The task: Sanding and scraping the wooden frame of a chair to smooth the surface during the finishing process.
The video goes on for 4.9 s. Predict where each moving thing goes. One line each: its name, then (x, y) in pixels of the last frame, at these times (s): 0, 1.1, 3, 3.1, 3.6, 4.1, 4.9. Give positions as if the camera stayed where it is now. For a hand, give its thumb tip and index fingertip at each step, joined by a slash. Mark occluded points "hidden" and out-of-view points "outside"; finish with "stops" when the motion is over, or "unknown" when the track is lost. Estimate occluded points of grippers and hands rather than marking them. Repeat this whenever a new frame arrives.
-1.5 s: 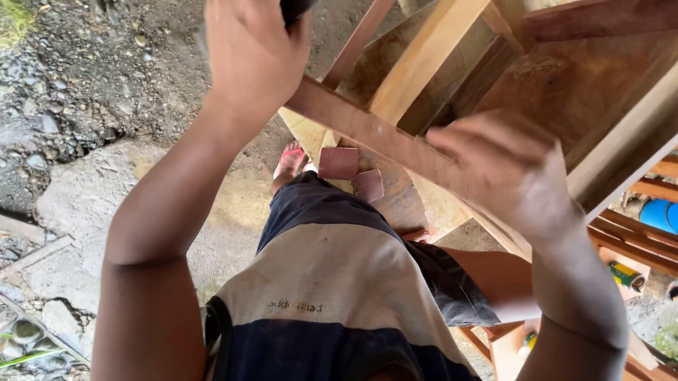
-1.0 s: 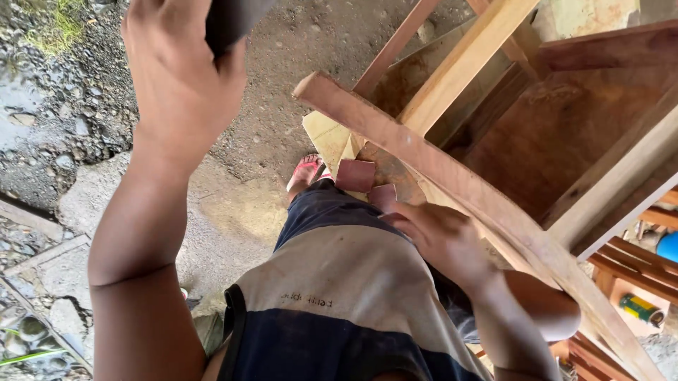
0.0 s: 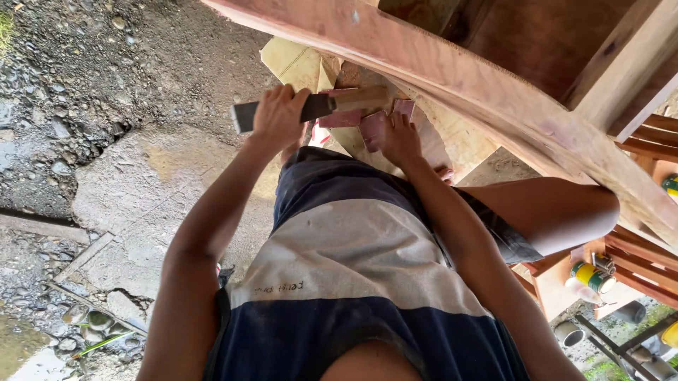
wide chisel with wooden handle: (312, 107) (343, 80) (338, 83) stops
large reddish sandpaper piece: (339, 116) (397, 139) outside hidden outside outside outside
left hand: (298, 119)/(307, 97) (330, 95)/(342, 63) outside outside outside (281, 30)/outside outside
right hand: (374, 141)/(383, 117) (408, 154)/(415, 143) outside outside outside outside outside

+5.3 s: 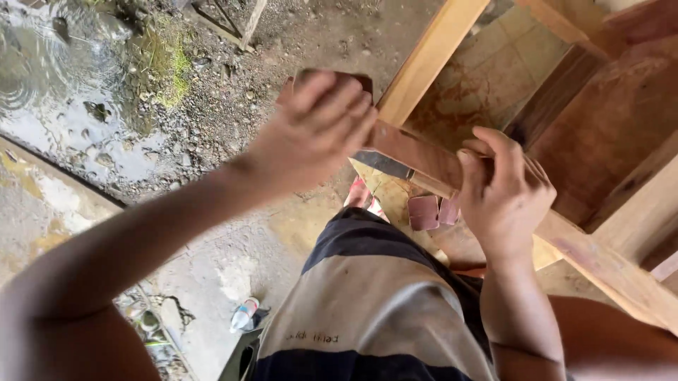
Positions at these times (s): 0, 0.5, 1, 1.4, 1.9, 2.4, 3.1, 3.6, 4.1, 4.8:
wide chisel with wooden handle: (397, 169) (397, 169) (397, 169) (397, 169) (397, 169) (397, 169) (397, 169) (397, 169) (399, 172) (414, 196)
large reddish sandpaper piece: (334, 93) (315, 94) (264, 79) (332, 95) (320, 80) (278, 70) (222, 164) (454, 231) (443, 214) (443, 214)
left hand: (347, 127)/(370, 114) (335, 102)/(349, 112) (274, 76)/(305, 86) (352, 135)/(372, 119) (347, 108)/(352, 107) (299, 82)/(306, 75) (236, 160)/(243, 161) (378, 146)/(366, 107) (368, 158)/(355, 113) (341, 143)/(326, 91)
right hand: (466, 148)/(477, 132) (479, 150)/(485, 137) (480, 149)/(483, 139) (485, 151)/(492, 137) (497, 150)/(499, 140) (503, 149)/(498, 142) (455, 174)/(480, 156) (465, 235)/(463, 221) (452, 212)/(451, 203) (414, 184)/(425, 186)

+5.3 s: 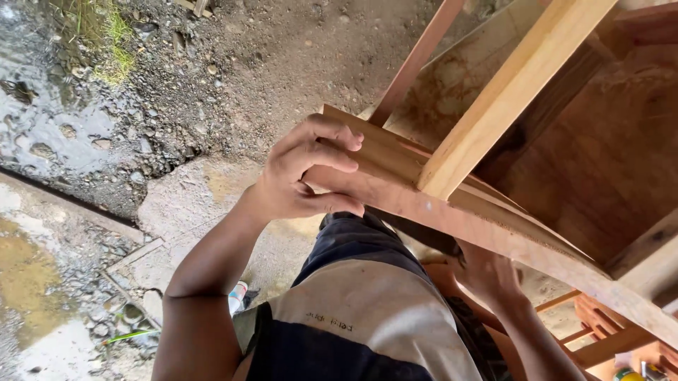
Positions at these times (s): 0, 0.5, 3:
wide chisel with wooden handle: (436, 239) (456, 352) (602, 142)
left hand: (359, 213)/(351, 167) (265, 202)/(298, 172) (262, 155)/(289, 154)
right hand: (440, 264)/(448, 245) (521, 345)/(496, 318) (638, 116)/outside

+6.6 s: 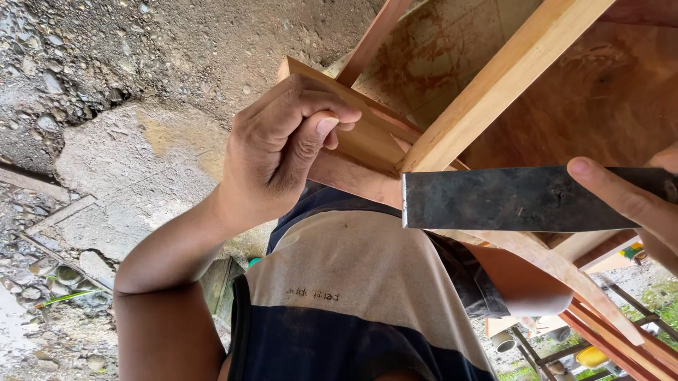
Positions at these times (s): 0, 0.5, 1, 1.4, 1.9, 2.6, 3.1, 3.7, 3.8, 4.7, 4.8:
wide chisel with wooden handle: (583, 198) (590, 196) (548, 228) (518, 251) (529, 245) (520, 253) (495, 225) (570, 249) (567, 257) (462, 228) (468, 230)
left hand: (328, 119)/(355, 117) (324, 114)/(353, 113) (319, 109)/(349, 112) (316, 105)/(347, 105) (311, 97)/(339, 93) (312, 101)/(338, 98) (309, 96)/(335, 97) (350, 180)/(335, 149) (327, 180)/(289, 141) (335, 193)/(325, 119) (329, 196)/(323, 119)
right hand: (642, 188)/(582, 160) (648, 200)/(603, 158) (619, 236)/(561, 197) (576, 263)/(524, 223) (578, 254)/(545, 218) (591, 265)/(539, 226) (516, 245)/(517, 205) (568, 269)/(578, 242) (565, 276)/(577, 250) (509, 258)/(469, 210) (518, 256)/(471, 207)

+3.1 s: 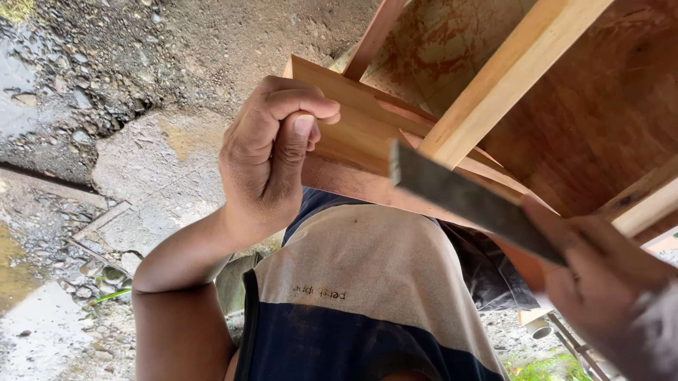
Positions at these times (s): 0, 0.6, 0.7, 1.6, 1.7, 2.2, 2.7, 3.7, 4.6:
wide chisel with wooden handle: (514, 224) (601, 244) (598, 252) (477, 228) (484, 230) (476, 221) (442, 212) (508, 303) (557, 287)
left hand: (298, 117)/(328, 111) (352, 191)/(334, 162) (326, 196)/(287, 159) (340, 203)/(325, 129) (334, 207)/(323, 129) (324, 213)/(322, 128) (325, 215)/(324, 125) (413, 239)/(417, 183) (470, 154)/(456, 127)
right hand: (537, 244)/(536, 202) (599, 265)/(610, 236) (597, 273)/(609, 244) (531, 257)/(483, 211) (541, 255)/(485, 207) (538, 261)/(481, 203) (504, 233)/(448, 194) (513, 315)/(522, 304) (550, 311)/(571, 280)

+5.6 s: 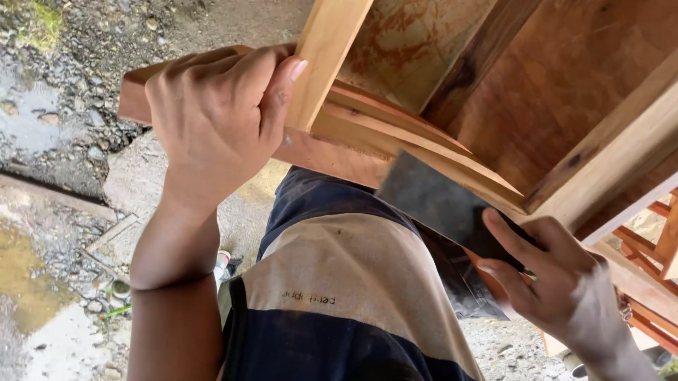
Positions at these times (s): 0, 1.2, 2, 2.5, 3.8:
wide chisel with wooden handle: (493, 233) (513, 259) (462, 267) (456, 263) (307, 272)
left hand: (296, 59)/(282, 74) (399, 169)/(404, 155) (261, 244)/(259, 221) (291, 161)/(314, 134) unknown
right hand: (493, 262)/(498, 217) (477, 269)/(499, 280) (440, 258)/(443, 264) (438, 256)/(445, 249) (294, 262)/(295, 269)

